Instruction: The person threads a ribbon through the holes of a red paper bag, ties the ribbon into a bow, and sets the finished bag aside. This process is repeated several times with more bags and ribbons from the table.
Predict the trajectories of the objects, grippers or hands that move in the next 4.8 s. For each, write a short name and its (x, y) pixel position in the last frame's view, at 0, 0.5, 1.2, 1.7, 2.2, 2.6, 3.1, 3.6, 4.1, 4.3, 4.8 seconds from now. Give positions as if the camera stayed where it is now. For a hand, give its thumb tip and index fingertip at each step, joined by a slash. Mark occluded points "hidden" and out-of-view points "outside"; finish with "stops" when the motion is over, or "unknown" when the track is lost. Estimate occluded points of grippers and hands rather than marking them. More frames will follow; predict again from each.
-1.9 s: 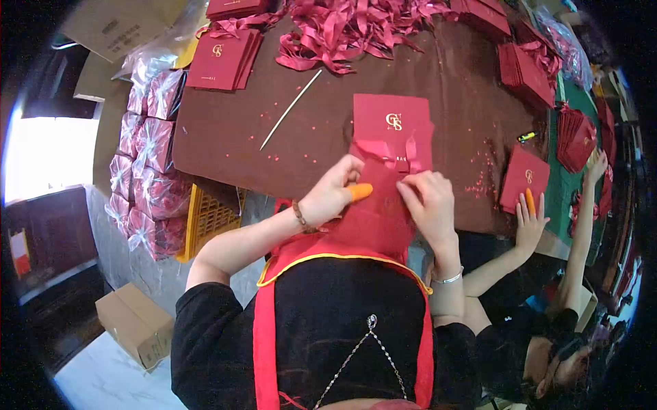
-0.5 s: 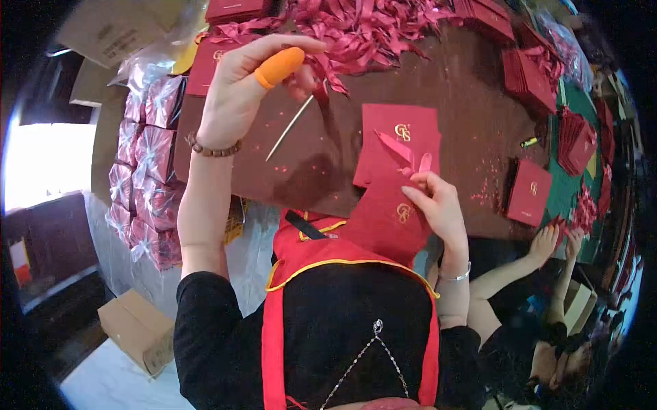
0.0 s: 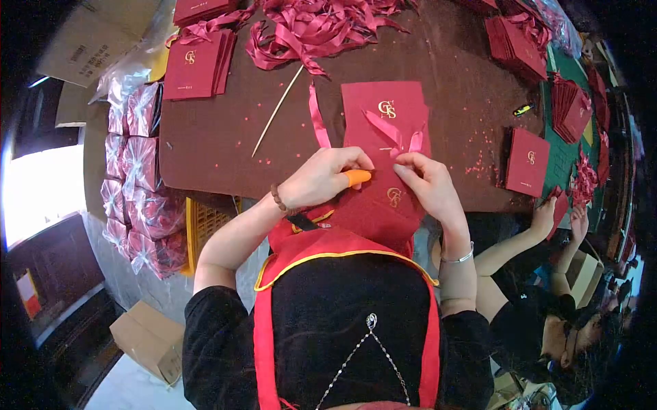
red paper bag with gold logo: (382, 203) (384, 209) (386, 213) (389, 217) (384, 218) (388, 221) (386, 222) (375, 212) (368, 207) (365, 216) (362, 224)
pink satin ribbon: (320, 128) (326, 134) (329, 134) (333, 139) (333, 138) (333, 141) (333, 141) (328, 135) (338, 193) (339, 195) (336, 204)
left hand: (365, 175)/(369, 171) (373, 180)/(378, 171) (375, 182)/(383, 174) (381, 181)/(392, 166) (378, 180)/(393, 158) (380, 187)/(397, 167) (380, 193)/(393, 171) (373, 189)/(372, 179) (371, 183)/(372, 180) (368, 182)/(369, 183) (367, 196)/(370, 197)
right hand: (398, 170)/(398, 162) (397, 178)/(397, 165) (395, 184)/(396, 168) (396, 185)/(395, 170) (396, 191)/(396, 174) (394, 193)/(395, 175) (392, 196)/(391, 178) (383, 201)/(386, 183) (377, 205)/(379, 189) (377, 206)/(385, 189) (376, 209)/(382, 194)

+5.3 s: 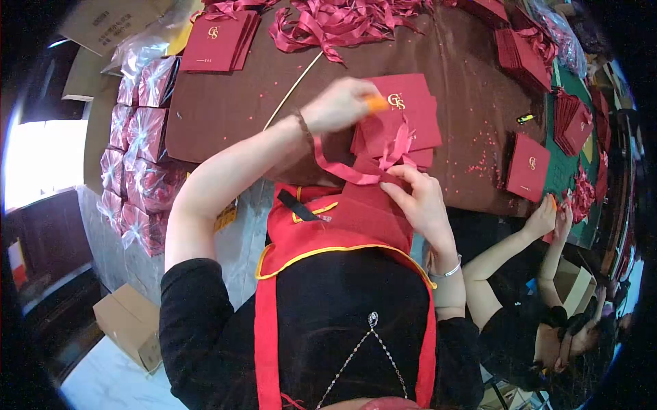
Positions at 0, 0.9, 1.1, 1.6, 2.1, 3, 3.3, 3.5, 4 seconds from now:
red paper bag with gold logo: (370, 205) (374, 201) (374, 194) (376, 196) (379, 203) (396, 208) (397, 210) (399, 213) (393, 206)
pink satin ribbon: (339, 170) (337, 158) (339, 155) (397, 152) (390, 167) (337, 161) (338, 163) (341, 164) (336, 158)
thin wooden stick: (292, 90) (301, 78) (301, 77) (302, 92) stops
left hand: (383, 107)/(377, 106) (304, 104)/(307, 96) (311, 98)/(312, 89) (385, 160)/(392, 151) (380, 168)/(385, 161) (390, 182)/(401, 178) (393, 185)/(399, 182) (397, 188)/(401, 182) (391, 179)/(395, 173)
right hand: (386, 187)/(389, 174) (389, 179)/(396, 161) (390, 178)/(396, 159) (397, 172)/(400, 154) (419, 201)/(425, 188) (412, 188)/(414, 178) (411, 189)/(415, 182) (410, 189)/(416, 181) (409, 185)/(409, 171)

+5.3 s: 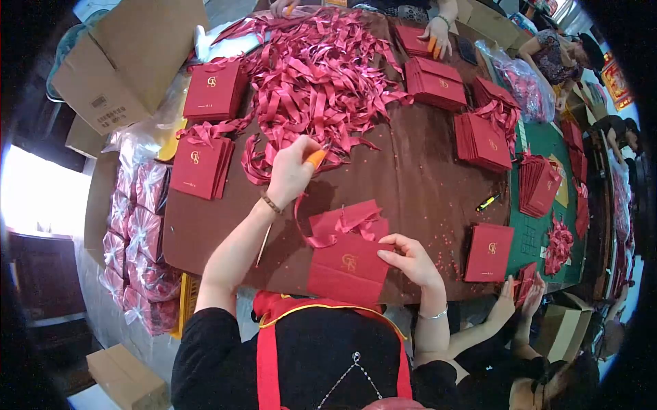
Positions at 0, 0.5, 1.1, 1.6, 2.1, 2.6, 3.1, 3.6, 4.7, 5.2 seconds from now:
red paper bag with gold logo: (348, 270) (345, 254) (346, 291) (349, 294) (344, 295) (346, 295) (346, 297) (348, 293) (340, 294) (339, 296)
pink satin ribbon: (303, 228) (295, 211) (296, 256) (299, 255) (295, 255) (304, 255) (309, 252) (300, 257) hidden (297, 258)
left hand: (324, 155)/(321, 153) (355, 243)/(357, 235) (343, 270)/(349, 265) (348, 272)/(350, 268) (344, 269)/(342, 267) (349, 269)/(350, 264) (344, 274)/(349, 269) (346, 273)/(347, 268) (339, 269)/(339, 265) (337, 272)/(339, 266)
right hand: (380, 254)/(377, 245) (373, 229)/(371, 220) (359, 272)/(359, 261) (361, 274)/(361, 261) (357, 274)/(357, 261) (361, 278)/(360, 267) (359, 273)/(356, 258) (360, 272)/(357, 260) (356, 277)/(352, 267) (358, 277)/(352, 270)

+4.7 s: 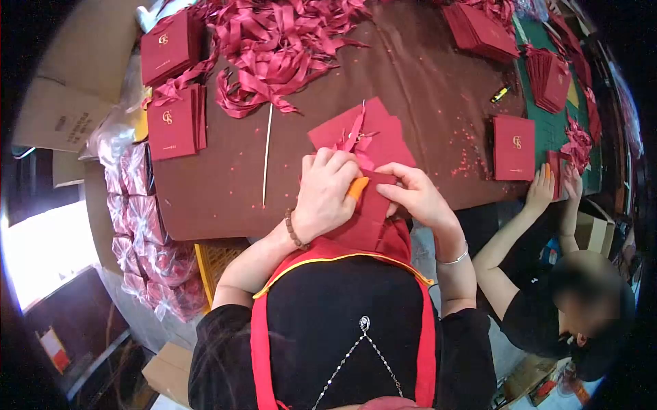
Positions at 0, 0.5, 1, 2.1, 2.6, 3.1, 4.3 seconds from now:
red paper bag with gold logo: (364, 213) (364, 216) (369, 220) (334, 221) (324, 217) (330, 216) (331, 220)
pink satin ribbon: hidden (302, 182) (300, 195) (327, 224) (314, 211) (323, 212) (323, 217)
left hand: (355, 183)/(355, 177) (355, 187)/(355, 179) (361, 192)/(359, 186) (353, 187)/(352, 191) (348, 138)/(345, 141) (316, 138)/(323, 135) (357, 163)/(364, 159)
right hand: (378, 189)/(371, 177) (380, 188)/(371, 181) (377, 192)/(372, 186) (370, 201)/(366, 192) (363, 200)/(363, 190) (369, 203)/(367, 193) (362, 216)/(363, 193)

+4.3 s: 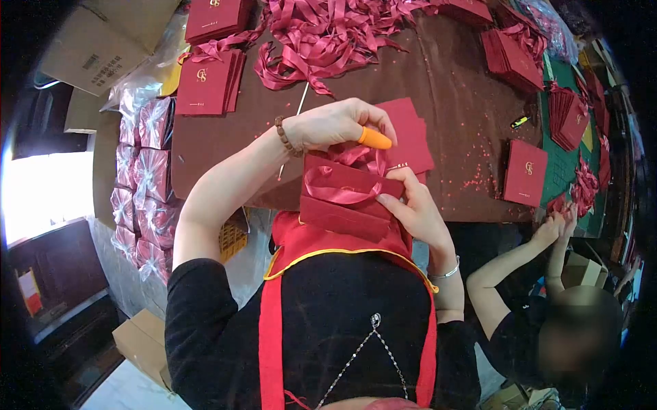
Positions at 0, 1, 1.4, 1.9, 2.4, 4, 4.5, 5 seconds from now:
red paper bag with gold logo: (349, 199) (345, 178) (341, 168) (176, 46) (208, 72) stops
pink satin ribbon: (342, 195) (363, 150) (372, 139) (165, 25) (206, 43) (201, 50) stops
red paper bag with gold logo: (395, 133) (395, 133) (395, 133) (395, 133) (385, 137) (376, 146) (370, 158) (373, 172)
pink satin ribbon: hidden hidden hidden hidden hidden (218, 7) (249, 95) (282, 124)
left hand: (387, 146)/(393, 145) (325, 108)/(335, 96) (325, 171)/(336, 135) (173, 88)/(175, 53) (233, 74)/(221, 55) outside (327, 97)/(331, 89) (343, 146)/(349, 140)
right hand: (380, 200)/(385, 179) (381, 182)/(394, 146) (388, 164)/(399, 146) (397, 131)/(401, 115) (418, 144)/(428, 131) (368, 136)/(376, 111) (366, 157)/(378, 135) (376, 156)/(382, 142)

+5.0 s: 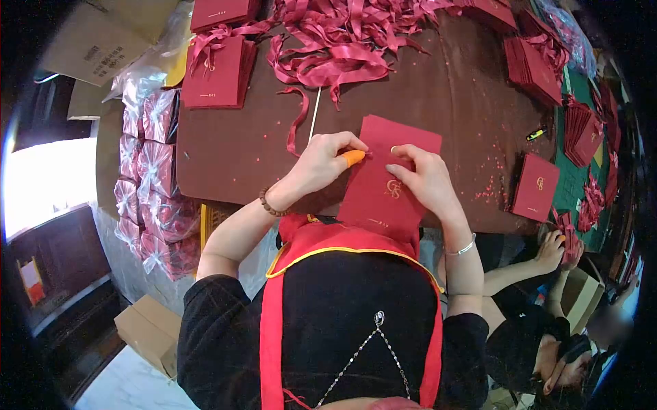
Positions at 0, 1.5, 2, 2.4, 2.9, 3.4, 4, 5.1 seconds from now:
red paper bag with gold logo: (390, 191) (388, 207) (387, 209) (389, 213) (401, 212) (392, 221) (386, 217) (385, 217)
pink satin ribbon: (295, 128) (303, 142) (302, 144) (310, 140) (316, 124) (365, 196) (355, 186) (314, 152)
left hand: (359, 154)/(365, 148) (379, 173)/(383, 167) (375, 179)/(382, 174) (382, 185)/(397, 165) (388, 179)/(386, 163) (376, 181)/(377, 186) (379, 177)/(380, 178) (380, 172)/(395, 146)
right hand: (392, 167)/(398, 151) (395, 181)/(392, 165) (392, 183)/(391, 168) (391, 185)/(387, 166) (403, 189)/(397, 170) (393, 200)/(396, 184) (391, 196)/(393, 182) (419, 211)/(425, 196)

